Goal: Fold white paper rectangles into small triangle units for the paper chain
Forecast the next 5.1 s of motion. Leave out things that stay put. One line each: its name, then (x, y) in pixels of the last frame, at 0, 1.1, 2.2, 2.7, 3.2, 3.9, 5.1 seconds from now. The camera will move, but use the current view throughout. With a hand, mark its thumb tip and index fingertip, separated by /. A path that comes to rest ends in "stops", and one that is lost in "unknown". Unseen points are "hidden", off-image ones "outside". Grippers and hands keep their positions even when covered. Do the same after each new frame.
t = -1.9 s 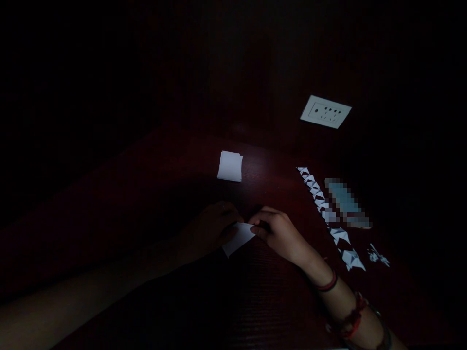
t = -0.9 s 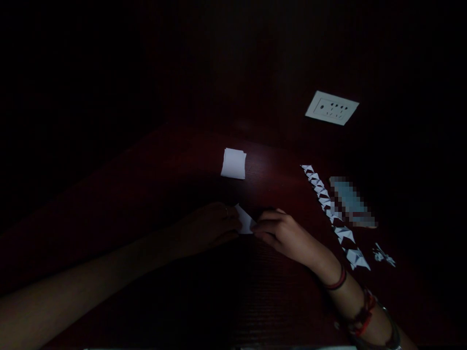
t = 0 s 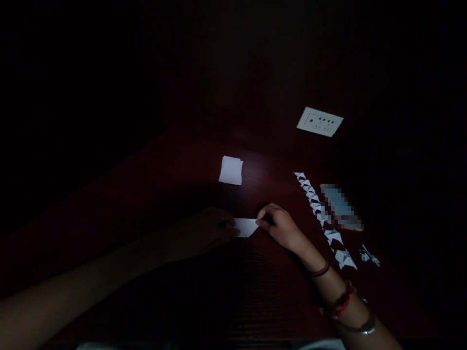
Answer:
left hand: (228, 238)/(240, 234) (218, 235)/(235, 230) (222, 239)/(235, 235) (233, 230)/(243, 226) (223, 225)/(242, 227) (222, 228)/(241, 225) (229, 229)/(243, 223)
right hand: (260, 221)/(258, 223) (252, 226)/(238, 226) (256, 227)/(247, 222) (255, 225)/(246, 228) (253, 227)/(244, 220) (268, 225)/(252, 220) (256, 229)/(245, 227)

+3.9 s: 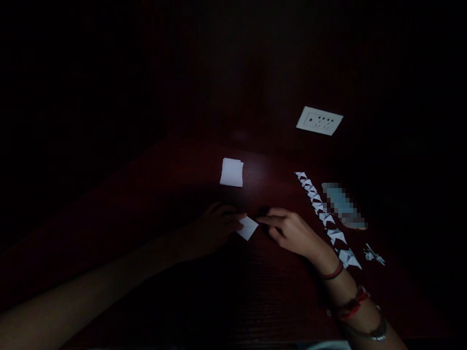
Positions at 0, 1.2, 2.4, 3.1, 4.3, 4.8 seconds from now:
white paper rectangle with creases: (247, 227) (245, 231) (247, 230) (243, 219) (237, 213) (240, 219)
left hand: (224, 231)/(244, 228) (232, 232)/(246, 226) (240, 227)/(238, 220) (237, 219)/(241, 219) (227, 217)/(232, 218) (236, 224)/(244, 224)
right hand: (271, 227)/(255, 222) (259, 231)/(248, 229) (251, 227)/(248, 220) (254, 223)/(248, 220) (282, 212)/(278, 212) (252, 225)/(246, 227)

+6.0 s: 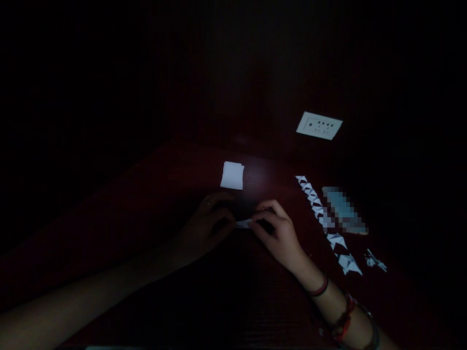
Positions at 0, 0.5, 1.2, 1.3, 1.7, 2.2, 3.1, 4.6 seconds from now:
white paper rectangle with creases: (243, 224) (240, 224) (236, 225) (229, 215) (237, 227) (240, 225) (241, 232) (241, 232)
left hand: (233, 222)/(235, 223) (234, 223)/(240, 223) (226, 216)/(229, 219) (220, 208)/(222, 212) (233, 216)/(234, 220) (230, 228)/(238, 228) (228, 231)/(238, 230) (219, 239)/(233, 240)
right hand: (253, 223)/(250, 223) (249, 227)/(243, 225) (253, 231)/(251, 233) (259, 228)/(257, 230) (248, 229)/(246, 231) (253, 228)/(246, 221) (247, 242)/(241, 246) (261, 238)/(242, 240)

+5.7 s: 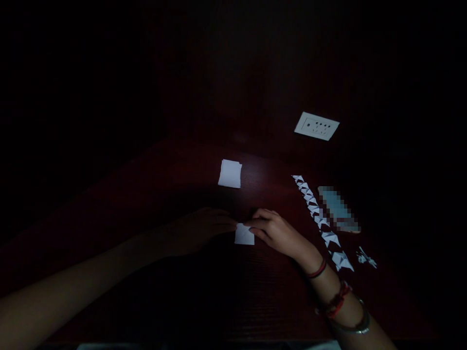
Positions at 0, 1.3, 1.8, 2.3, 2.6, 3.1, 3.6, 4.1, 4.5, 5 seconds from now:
left hand: (213, 232)/(239, 231) (215, 227)/(237, 227) (234, 239)/(243, 220) (236, 240)/(240, 225) (234, 234)/(246, 223) (230, 240)/(238, 230) (232, 241)/(241, 230) (228, 232)/(232, 228) (222, 232)/(232, 232) (226, 227)/(232, 219)
right hand: (253, 231)/(243, 226) (262, 234)/(257, 234) (249, 239)/(245, 232) (251, 240)/(248, 237) (253, 231)/(251, 236) (259, 238)/(259, 244) (250, 253)/(246, 245) (255, 230)/(254, 236) (266, 221)/(267, 228) (256, 235)/(249, 219)

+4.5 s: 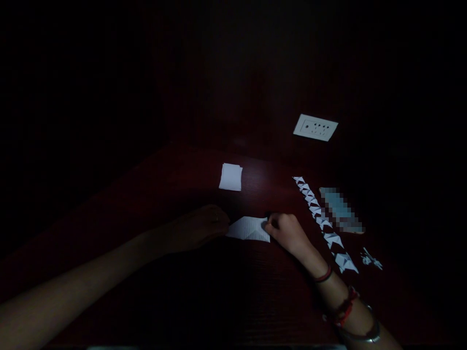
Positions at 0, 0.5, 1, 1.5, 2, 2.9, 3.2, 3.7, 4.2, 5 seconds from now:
left hand: (223, 235)/(233, 235) (227, 230)/(233, 222) (224, 218)/(233, 215) (226, 219)/(228, 197) (235, 239)/(243, 225) (245, 222)/(244, 195) (245, 222)/(246, 197) (241, 223)/(253, 198) (243, 224)/(260, 199) (246, 224)/(261, 203)
right hand: (267, 224)/(269, 231) (257, 238)/(250, 222) (256, 249)/(245, 223) (248, 255)/(246, 219) (248, 252)/(253, 216) (261, 212)/(261, 196) (264, 210)/(259, 201) (261, 215)/(260, 198) (259, 220)/(256, 199) (258, 223)/(256, 197)

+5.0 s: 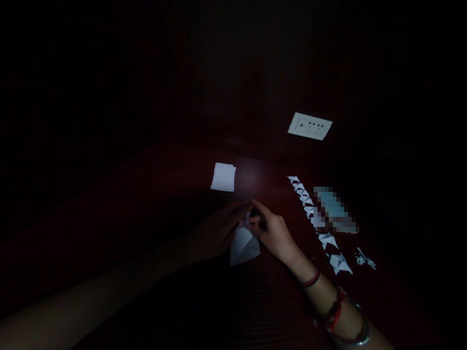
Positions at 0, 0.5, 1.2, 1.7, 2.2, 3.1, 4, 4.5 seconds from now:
white paper rectangle with creases: (244, 240) (244, 240) (246, 241) (247, 246) (234, 246) (236, 240) (233, 228) (235, 236)
left hand: (238, 229)/(254, 206) (235, 231)/(249, 209) (237, 231)/(249, 218) (238, 229)/(237, 233) (233, 222)/(233, 225) (236, 222)/(238, 225) (240, 233)/(246, 221) (233, 224)/(238, 227)
right hand: (251, 226)/(249, 199) (251, 229)/(246, 213) (257, 222)/(247, 215) (249, 226)/(245, 231) (251, 226)/(243, 223) (248, 227)/(243, 218) (248, 224)/(246, 215) (247, 225)/(244, 225)

